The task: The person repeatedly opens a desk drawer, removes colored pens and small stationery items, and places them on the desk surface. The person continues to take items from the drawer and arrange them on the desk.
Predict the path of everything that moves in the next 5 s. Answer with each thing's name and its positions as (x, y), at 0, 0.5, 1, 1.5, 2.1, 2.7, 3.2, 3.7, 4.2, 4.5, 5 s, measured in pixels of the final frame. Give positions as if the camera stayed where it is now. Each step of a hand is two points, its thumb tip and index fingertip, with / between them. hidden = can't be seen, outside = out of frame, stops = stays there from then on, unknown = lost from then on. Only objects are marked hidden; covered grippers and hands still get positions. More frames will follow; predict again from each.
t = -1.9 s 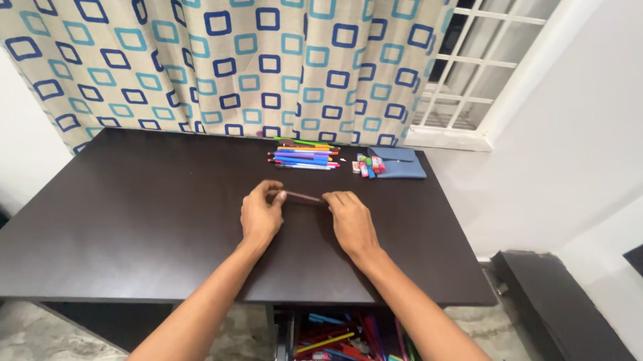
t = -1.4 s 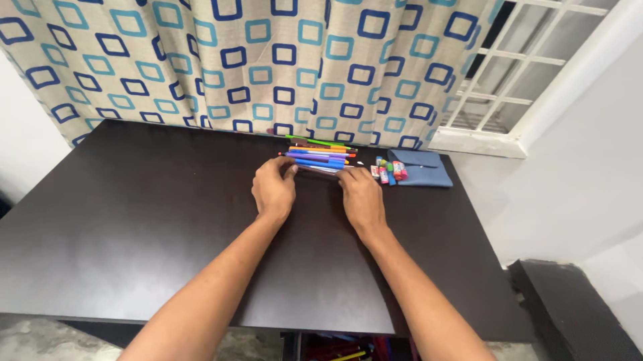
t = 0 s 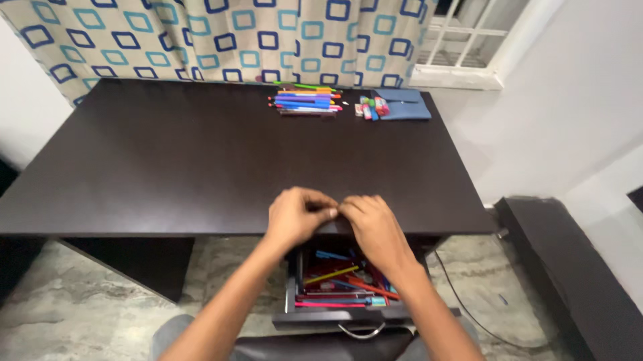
yellow pencil: (332, 275) (332, 275) (332, 275) (340, 270) (349, 267) (346, 225) (311, 145) (300, 98) (301, 103) (297, 107) (303, 112)
left hand: (335, 212)/(333, 203) (352, 283)/(353, 273) (329, 270)/(330, 265) (327, 277)/(323, 267) (324, 264)/(324, 264) (304, 223)/(306, 219) (275, 144)/(270, 142) (269, 106)/(262, 84) (271, 110)/(261, 86) (275, 112)/(264, 86) (309, 155)/(310, 149)
right hand: (348, 217)/(342, 211) (395, 283)/(389, 276) (377, 267)/(373, 260) (358, 265)/(355, 259) (371, 264)/(370, 262) (395, 226)/(390, 218) (351, 148)/(351, 142) (336, 114)/(340, 93) (336, 115)/(336, 96) (337, 108)/(334, 100) (331, 156)/(325, 152)

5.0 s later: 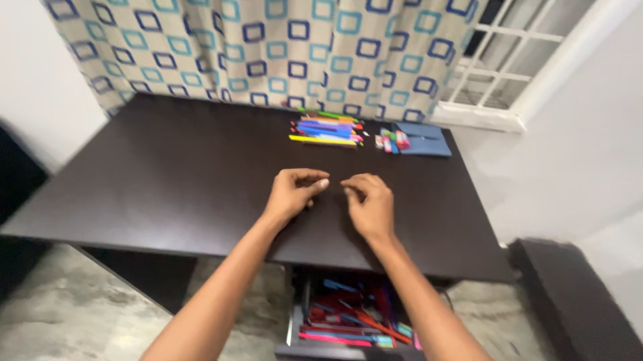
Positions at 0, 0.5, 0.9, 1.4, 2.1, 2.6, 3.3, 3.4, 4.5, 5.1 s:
red pencil: hidden hidden hidden hidden hidden (372, 292) (327, 173) (327, 165) (323, 140) (327, 134)
left hand: (327, 183)/(328, 176) (356, 323)/(358, 315) (338, 291)/(343, 285) (329, 294)/(338, 288) (326, 289)/(328, 288) (343, 300)/(337, 296) (291, 168)/(289, 160) (290, 160)/(286, 152) (289, 135)/(284, 119) (322, 187)/(325, 180)
right hand: (349, 187)/(344, 181) (383, 315)/(375, 308) (401, 310)/(396, 300) (368, 299)/(366, 289) (380, 299)/(378, 295) (419, 306)/(418, 298) (369, 179)/(368, 172) (366, 171)/(365, 163) (357, 145)/(356, 129) (326, 191)/(328, 186)

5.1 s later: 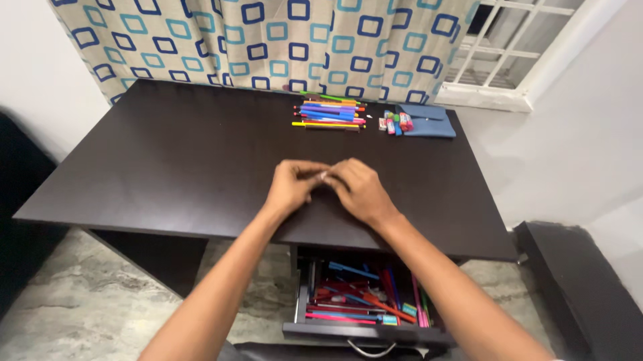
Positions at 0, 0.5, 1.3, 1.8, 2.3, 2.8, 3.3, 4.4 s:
red pencil: hidden hidden hidden hidden (377, 280) (356, 195) (328, 127) (328, 130)
left hand: (325, 175)/(329, 168) (352, 290)/(359, 285) (334, 284)/(339, 281) (332, 281)/(335, 281) (338, 278)/(337, 273) (313, 194)/(312, 192) (296, 140)/(290, 121) (290, 129)/(295, 121)
right hand: (329, 179)/(331, 173) (361, 300)/(359, 293) (385, 290)/(380, 281) (381, 289)/(379, 285) (424, 285)/(422, 279) (404, 199)/(405, 192) (346, 153)/(369, 125) (346, 139)/(368, 117)

